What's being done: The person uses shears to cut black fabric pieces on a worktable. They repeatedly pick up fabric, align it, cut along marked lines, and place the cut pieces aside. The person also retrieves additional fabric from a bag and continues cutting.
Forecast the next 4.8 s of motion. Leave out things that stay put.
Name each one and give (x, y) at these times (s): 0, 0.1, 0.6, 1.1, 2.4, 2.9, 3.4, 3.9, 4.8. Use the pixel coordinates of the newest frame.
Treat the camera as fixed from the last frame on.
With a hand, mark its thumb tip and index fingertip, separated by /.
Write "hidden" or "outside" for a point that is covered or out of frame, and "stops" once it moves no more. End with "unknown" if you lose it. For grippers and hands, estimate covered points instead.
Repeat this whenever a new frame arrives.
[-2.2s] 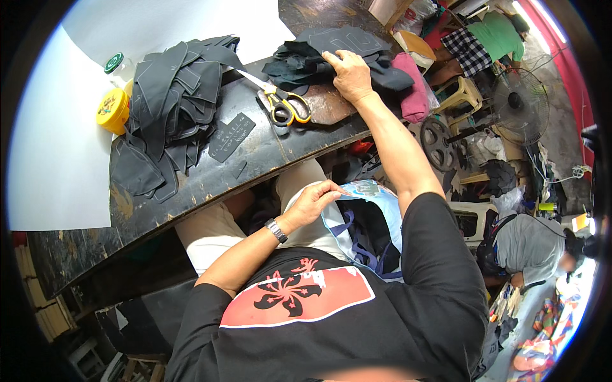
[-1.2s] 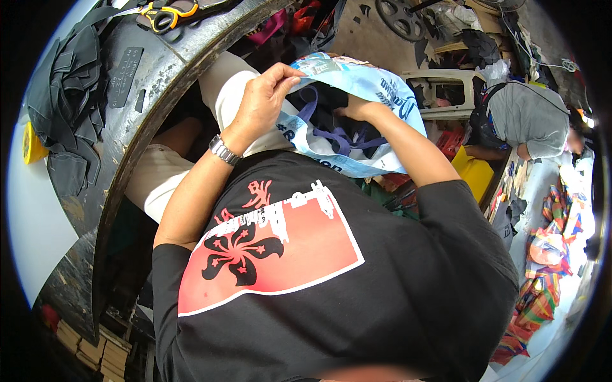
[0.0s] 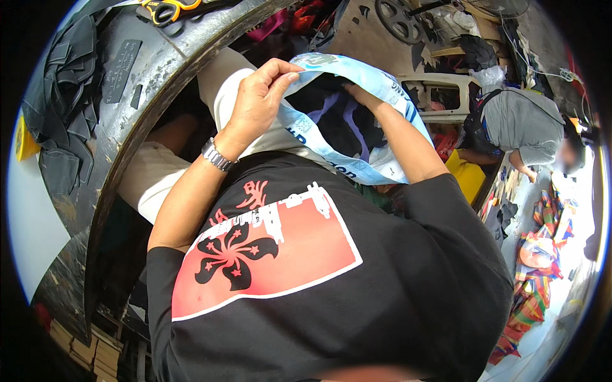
light blue tote bag with navy handles: (349, 119) (348, 119) (350, 118) (348, 122) (349, 135) (341, 106) (309, 101) (329, 108) (350, 119)
bundle of black fabric pieces: (333, 117) (333, 115) (339, 119) (340, 128) (371, 53) outside outside outside outside
left hand: (295, 77)/(299, 73) (294, 77)/(298, 74) (297, 81)/(300, 78) (293, 83)/(297, 79) (278, 129)/(281, 54) (282, 136)/(282, 57) (281, 136)/(279, 68) (281, 138)/(273, 62) (295, 159)/(300, 83)
right hand: (340, 92)/(343, 67) (341, 98)/(343, 72) (307, 84)/(311, 69) (303, 116)/(307, 99) (388, 27)/(377, 23) unknown

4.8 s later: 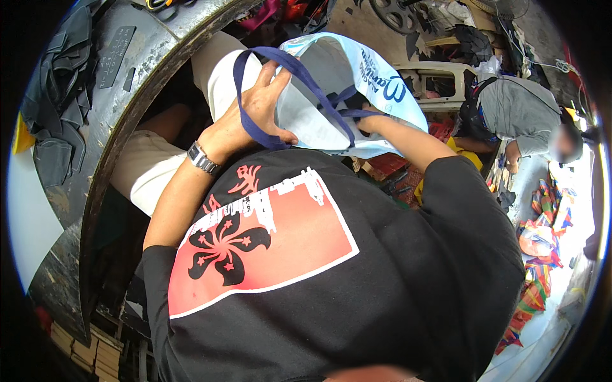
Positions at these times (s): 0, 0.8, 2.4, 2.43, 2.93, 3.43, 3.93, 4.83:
light blue tote bag with navy handles: (344, 95) (332, 109) (306, 92) (305, 88) (304, 89) (308, 87) (353, 75) (353, 75)
black fabric piece marked 16: hidden (335, 55) outside outside outside outside (214, 24) (216, 8)
left hand: (289, 140)/(293, 63) (265, 105)/(280, 55) (265, 112)/(280, 64) (265, 112)/(280, 64) (264, 109)/(279, 64) (270, 111)/(284, 76) (201, 72)/(201, 55) (244, 89)/(224, 50)
right hand: (363, 128)/(360, 121) (348, 34)/(329, 34) outside outside outside outside outside outside

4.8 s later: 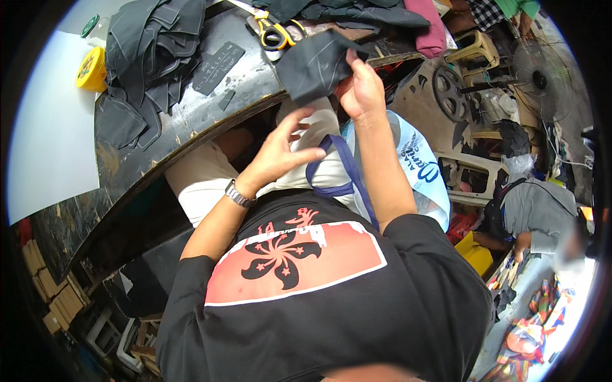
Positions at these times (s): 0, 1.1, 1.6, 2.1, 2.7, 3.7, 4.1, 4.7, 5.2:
light blue tote bag with navy handles: (406, 172) (389, 176) (370, 138) (342, 147) (347, 130) hidden hidden hidden (348, 88)
black fabric piece marked 16: (316, 67) hidden hidden hidden hidden outside stops
left hand: (318, 152)/(312, 110) (318, 179)/(320, 175) (335, 177)/(334, 174) (298, 161)/(307, 153) (267, 192)/(271, 174) (161, 212)/(155, 203) (160, 221)/(157, 218) (160, 218)/(163, 223) (172, 204)/(173, 204)
right hand: (350, 48)/(337, 42) (432, 189)/(429, 166) (421, 125)/(435, 96) (322, 178)/(315, 138) (344, 123)/(340, 111) (354, 53)/(358, 48) (356, 65)/(361, 59) (328, 99)/(329, 88) (346, 104)/(344, 98)

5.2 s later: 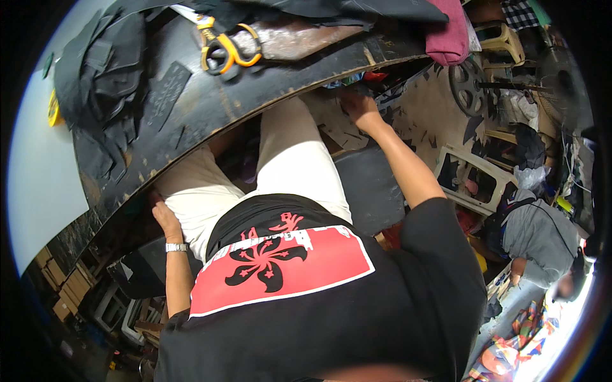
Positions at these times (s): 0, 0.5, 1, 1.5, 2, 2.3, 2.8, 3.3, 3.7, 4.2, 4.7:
yellow and black shears: (215, 40) (215, 40) (229, 19) (229, 22) outside outside (174, 36) (221, 148) (212, 147) (209, 154) (214, 154)
black fabric piece marked 16: outside outside outside outside outside outside (147, 104) (149, 117) (148, 128) stops
left hand: (161, 203)/(163, 203) (168, 189)/(172, 190) (164, 188)/(158, 178) (199, 139)/(199, 120) (301, 110)/(312, 95) (285, 103)/(295, 67) (137, 117)/(136, 101) (147, 130)/(143, 117) (152, 136)/(139, 111) (151, 129)/(150, 120) (152, 129)/(152, 121)
right hand: (340, 100)/(340, 93) (251, 120)/(259, 114) (245, 34)/(265, 22) (258, 39)/(263, 32) outside outside (167, 94)/(178, 67) (220, 169)/(236, 160) (214, 170)/(231, 164) (214, 176)/(228, 169) (220, 177)/(237, 173)

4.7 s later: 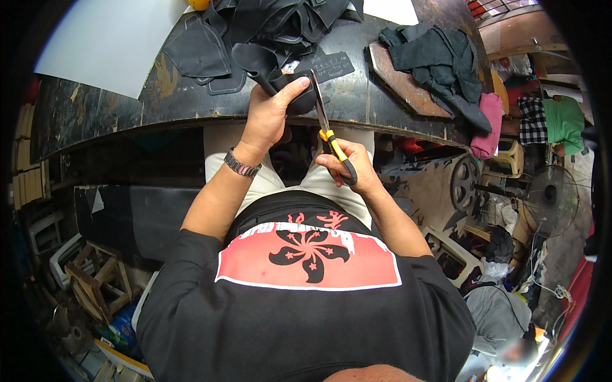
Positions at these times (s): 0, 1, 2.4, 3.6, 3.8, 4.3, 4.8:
yellow and black shears: (327, 137) (352, 112) (327, 142) (326, 144) (326, 134) (325, 140) (324, 130)
black fabric piece marked 16: (277, 78) (298, 82) (295, 77) (288, 71) (293, 79) stops
left hand: (304, 81)/(303, 75) (322, 107)/(313, 80) (309, 98)/(302, 60) (303, 92)/(295, 54) (309, 98)/(301, 58) (305, 96)/(293, 55) (306, 97)/(287, 49)
right hand: (315, 157)/(326, 162) (326, 135)/(335, 138) (319, 164)/(319, 167) (313, 167)/(325, 173) (314, 157)/(324, 165) (313, 162)/(326, 171) (313, 153)/(321, 159)

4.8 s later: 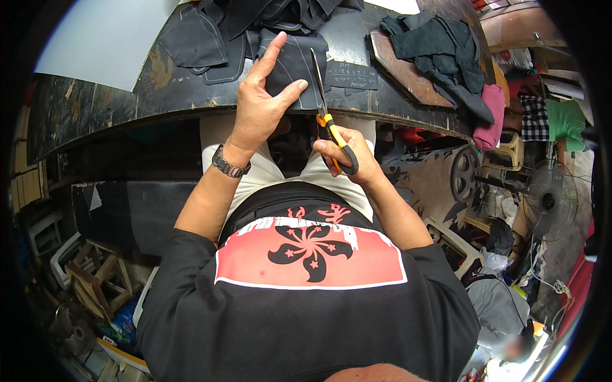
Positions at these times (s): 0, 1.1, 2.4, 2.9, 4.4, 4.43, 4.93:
yellow and black shears: (324, 119) (326, 122) (321, 129) (321, 118) (324, 109) (323, 109) (362, 74)
black fabric piece marked 16: (294, 69) (297, 75) (291, 80) (296, 82) (300, 88) (299, 87) (282, 86)
left hand: (306, 84)/(286, 36) (307, 92)/(294, 48) (300, 89)/(295, 44) (298, 93)/(291, 60) (300, 102)/(301, 66) (299, 101)/(300, 66) (284, 88)/(278, 56)
right hand: (313, 142)/(322, 149) (312, 144)/(325, 153) (311, 152)/(325, 160) (315, 138)/(321, 148) (316, 130)/(328, 140) (316, 131)/(328, 141) (360, 98)/(370, 80)

